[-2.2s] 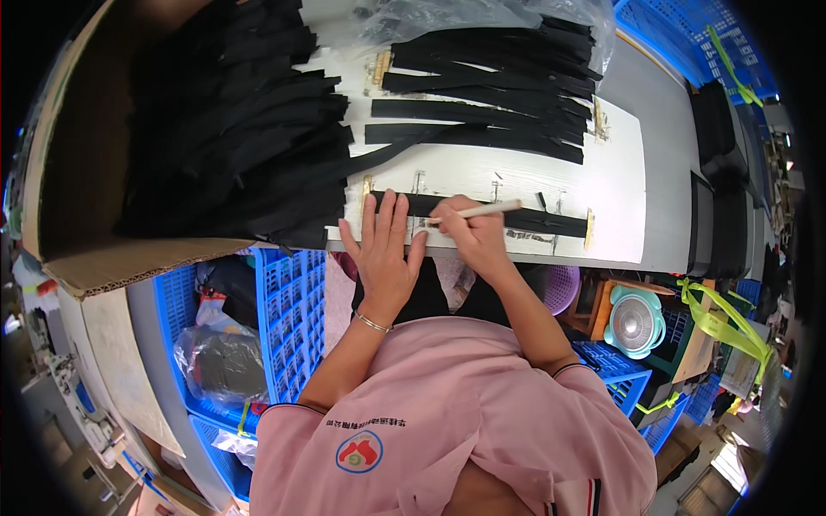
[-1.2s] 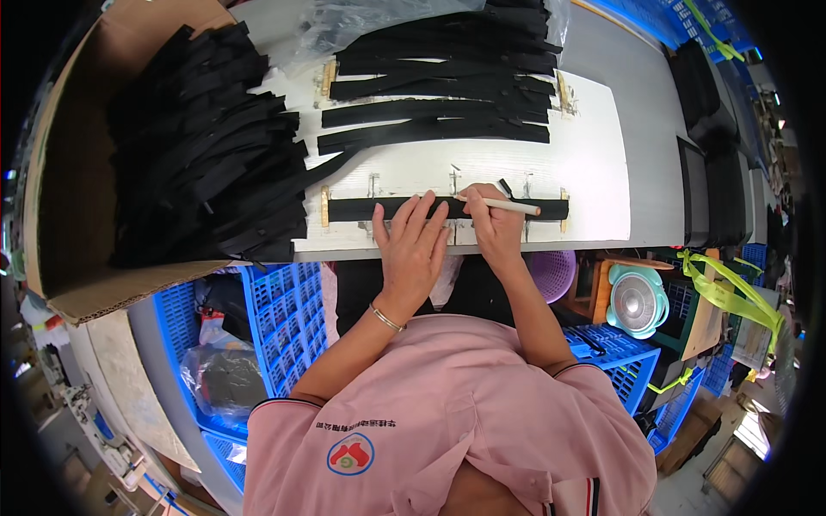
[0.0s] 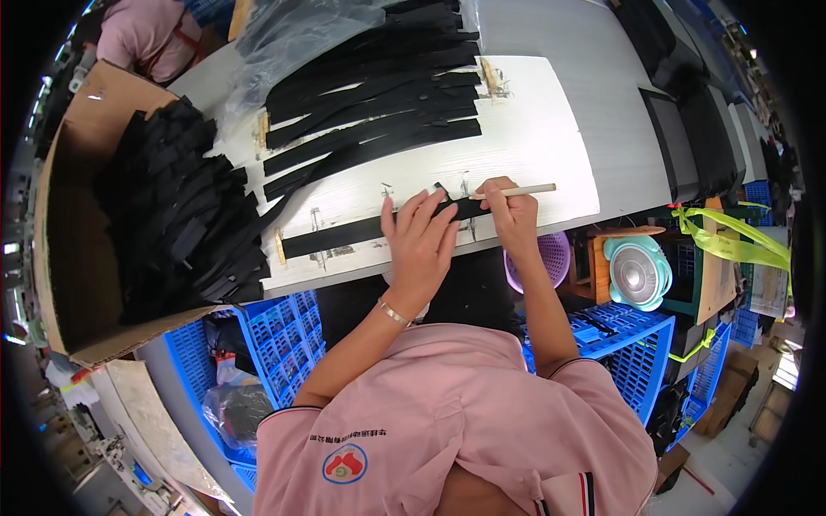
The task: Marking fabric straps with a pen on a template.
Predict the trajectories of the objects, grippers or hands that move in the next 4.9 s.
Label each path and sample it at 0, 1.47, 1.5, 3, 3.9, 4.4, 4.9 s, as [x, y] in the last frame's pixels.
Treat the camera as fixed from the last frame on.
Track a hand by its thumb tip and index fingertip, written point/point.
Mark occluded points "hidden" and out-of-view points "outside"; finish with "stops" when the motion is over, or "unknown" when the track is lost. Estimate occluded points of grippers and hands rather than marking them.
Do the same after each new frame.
white marking pen: [516, 191] [483, 191] [484, 190] [478, 246] [367, 218] [365, 222] [449, 204]
black fabric strap: hidden [377, 205] [379, 200] [390, 221] stops
left hand: [451, 227]/[451, 211] [328, 189]/[328, 179] [339, 194]/[340, 185] [342, 264]/[319, 236] stops
right hand: [489, 185]/[478, 193] [458, 183]/[466, 168] [459, 174]/[467, 160] [455, 218]/[448, 201] [338, 221]/[339, 222] [338, 232]/[341, 238] [418, 199]/[412, 206]

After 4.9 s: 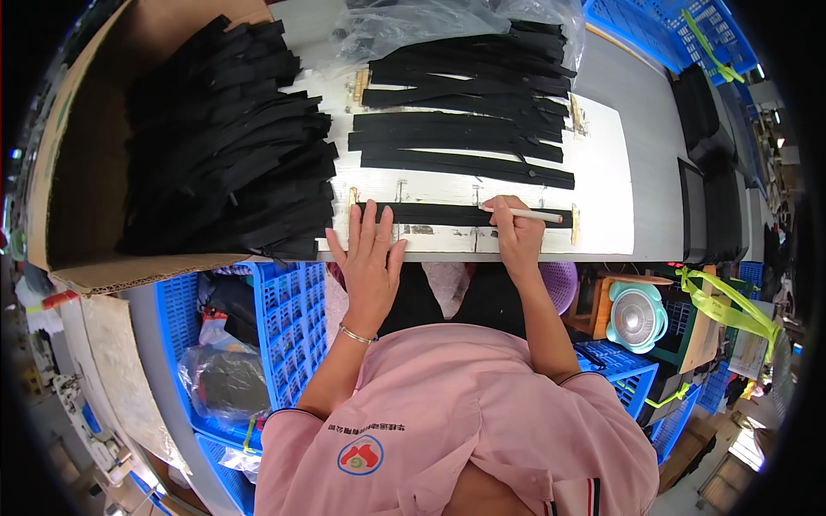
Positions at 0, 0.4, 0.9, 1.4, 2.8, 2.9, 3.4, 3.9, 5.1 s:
white marking pen: [524, 213] [520, 214] [517, 217] [509, 218] [561, 222] [557, 220] [581, 228] [584, 223] [556, 264]
black fabric strap: [466, 215] [466, 215] [466, 215] [466, 215] [466, 215] [466, 215] [460, 163] stops
left hand: [403, 245]/[387, 209] [468, 258]/[461, 218] [465, 255]/[460, 216] [463, 254]/[458, 216] [516, 225]/[519, 215] [513, 226]/[519, 212] [508, 195]/[504, 162] [336, 221]/[329, 199] [441, 248]/[428, 210]
right hand: [498, 201]/[487, 206] [493, 203]/[483, 208] [492, 204]/[483, 210] [484, 212]/[480, 222] [543, 213]/[534, 222] [540, 213]/[532, 222] [562, 213]/[547, 219] [566, 208]/[551, 211] [555, 241]/[563, 222]

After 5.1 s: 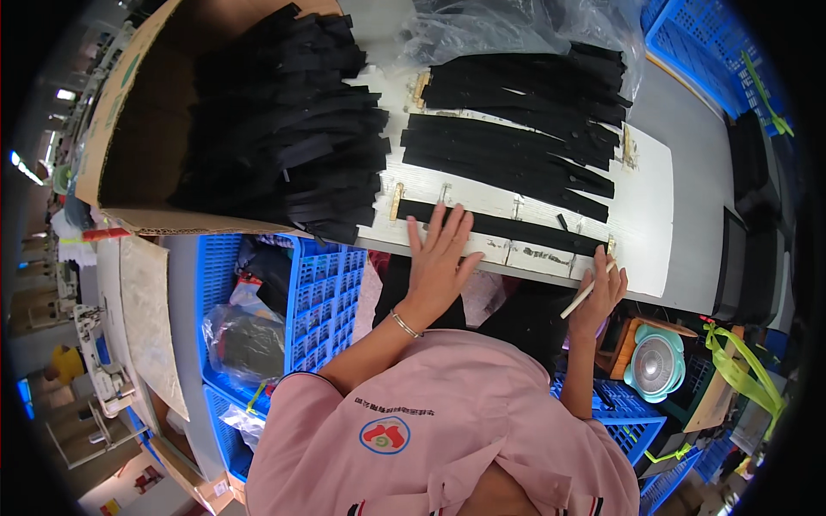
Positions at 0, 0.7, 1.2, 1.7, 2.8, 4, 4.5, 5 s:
white marking pen: [585, 293] [587, 287] [492, 213] [493, 214] [559, 236] [609, 260] [610, 253] [599, 251]
left hand: [476, 256]/[468, 217] [442, 239]/[438, 206] [448, 238]/[434, 201] [449, 239]/[434, 202] [455, 243]/[441, 205] [496, 235]/[498, 226] [556, 252]/[563, 242] [558, 250]/[563, 239]
right hand: [588, 270]/[599, 252] [581, 254]/[590, 234] [461, 201]/[456, 201] [461, 204]/[456, 204] [535, 220]/[525, 224] [588, 242]/[571, 245] [594, 234]/[579, 237] [586, 234]/[576, 235]

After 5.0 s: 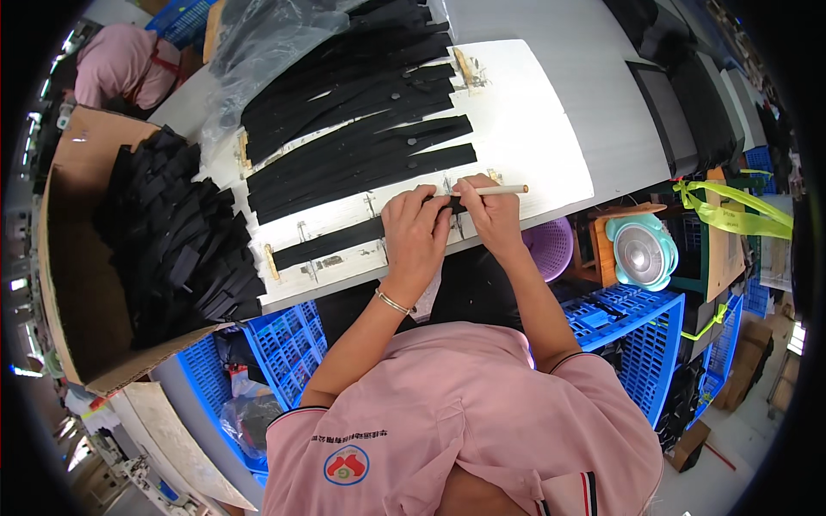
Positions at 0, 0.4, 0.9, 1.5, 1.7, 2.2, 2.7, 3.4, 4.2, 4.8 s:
white marking pen: [490, 191] [491, 194] [520, 196] [516, 191] [512, 190] [470, 246] [506, 243] [444, 237] [353, 225] [355, 229]
black fabric strap: [379, 228] [379, 228] [379, 218] [370, 183] stops
black fabric strap: hidden hidden hidden hidden hidden [333, 242] [381, 221] stops
left hand: [446, 215]/[443, 201] [444, 214]/[442, 201] [435, 227]/[426, 199] [291, 259]/[287, 241] [248, 274]/[242, 266] [416, 214]/[414, 203] [363, 243]/[357, 223] [334, 268]/[309, 248] stops
right hand: [464, 183]/[458, 189] [462, 192]/[460, 204] [492, 187]/[480, 201] [487, 180]/[476, 191] [483, 181]/[473, 191] [452, 212]/[448, 187] [496, 216]/[497, 191] [412, 215]/[404, 195] [322, 231]/[324, 229] [326, 242]/[331, 248]

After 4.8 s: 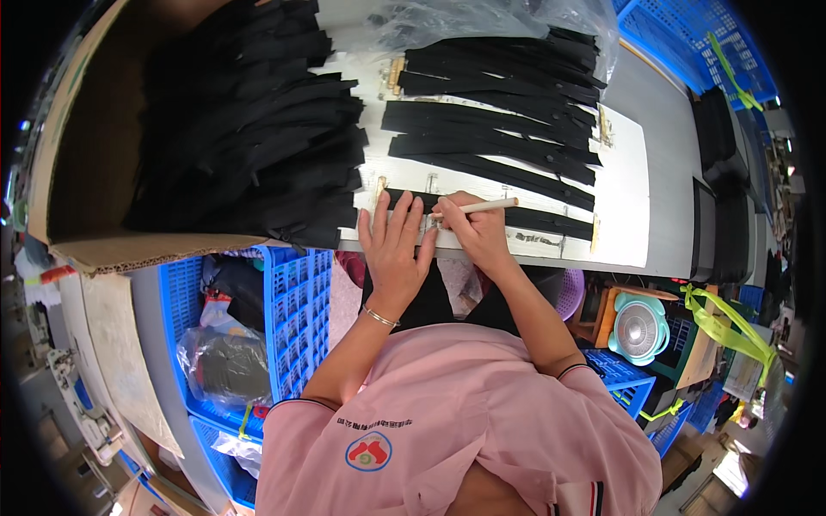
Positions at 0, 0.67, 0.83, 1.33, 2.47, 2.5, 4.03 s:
white marking pen: [478, 206] [545, 217] [540, 218] [539, 221] [586, 228] [587, 229] [604, 249]
black fabric strap: [492, 214] [492, 214] [492, 214] [492, 214] [492, 214] [492, 214] [499, 191]
bunch of black fabric straps: [493, 141] [493, 141] [493, 141] [493, 141] [493, 141] [493, 141] [504, 156]
left hand: [428, 233]/[419, 204] [465, 238]/[465, 209] [487, 231]/[491, 214] [486, 226]/[488, 214] [548, 231]/[552, 223] [548, 230]/[552, 222] [541, 215]/[545, 155]
right hand: [444, 205]/[439, 213] [521, 201]/[510, 207] [516, 202]/[507, 208] [512, 208]/[506, 219] [571, 212]/[561, 216] [571, 212]/[560, 216] [589, 225]/[573, 229]

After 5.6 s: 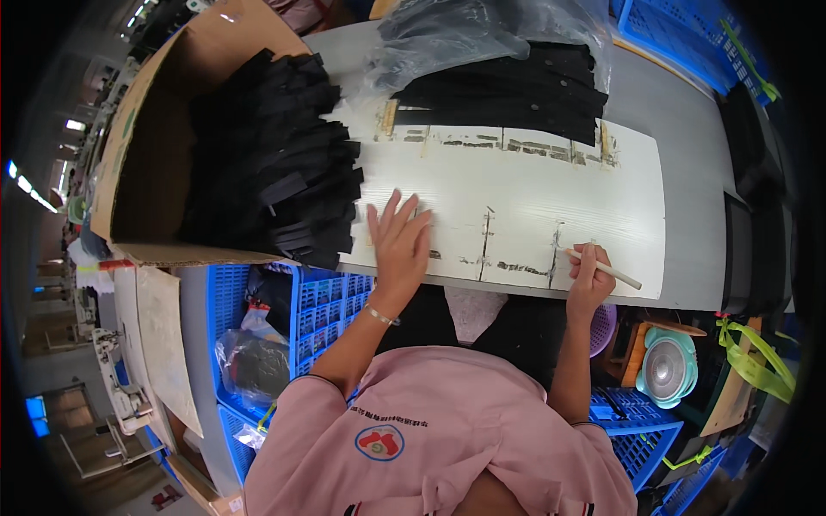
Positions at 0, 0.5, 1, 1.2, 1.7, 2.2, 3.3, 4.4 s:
white marking pen: [604, 268] [607, 261] [571, 290] [539, 302] [585, 311] [567, 297] [465, 238] [537, 246]
black fabric strap: hidden hidden [435, 241] [439, 240] [487, 241] [479, 245] stops
left hand: [429, 226]/[430, 211] [356, 208]/[355, 203] [521, 235]/[529, 225] [512, 241]/[524, 224] [428, 262]/[417, 230] [421, 266]/[406, 232] [426, 266]/[410, 234] [433, 266]/[423, 236]
right hand: [587, 245]/[573, 250] [590, 240]/[578, 243] [556, 262]/[559, 243] [535, 275]/[540, 255] [582, 284]/[589, 262] [552, 266]/[551, 248] [432, 233]/[432, 236] [507, 232]/[501, 238]

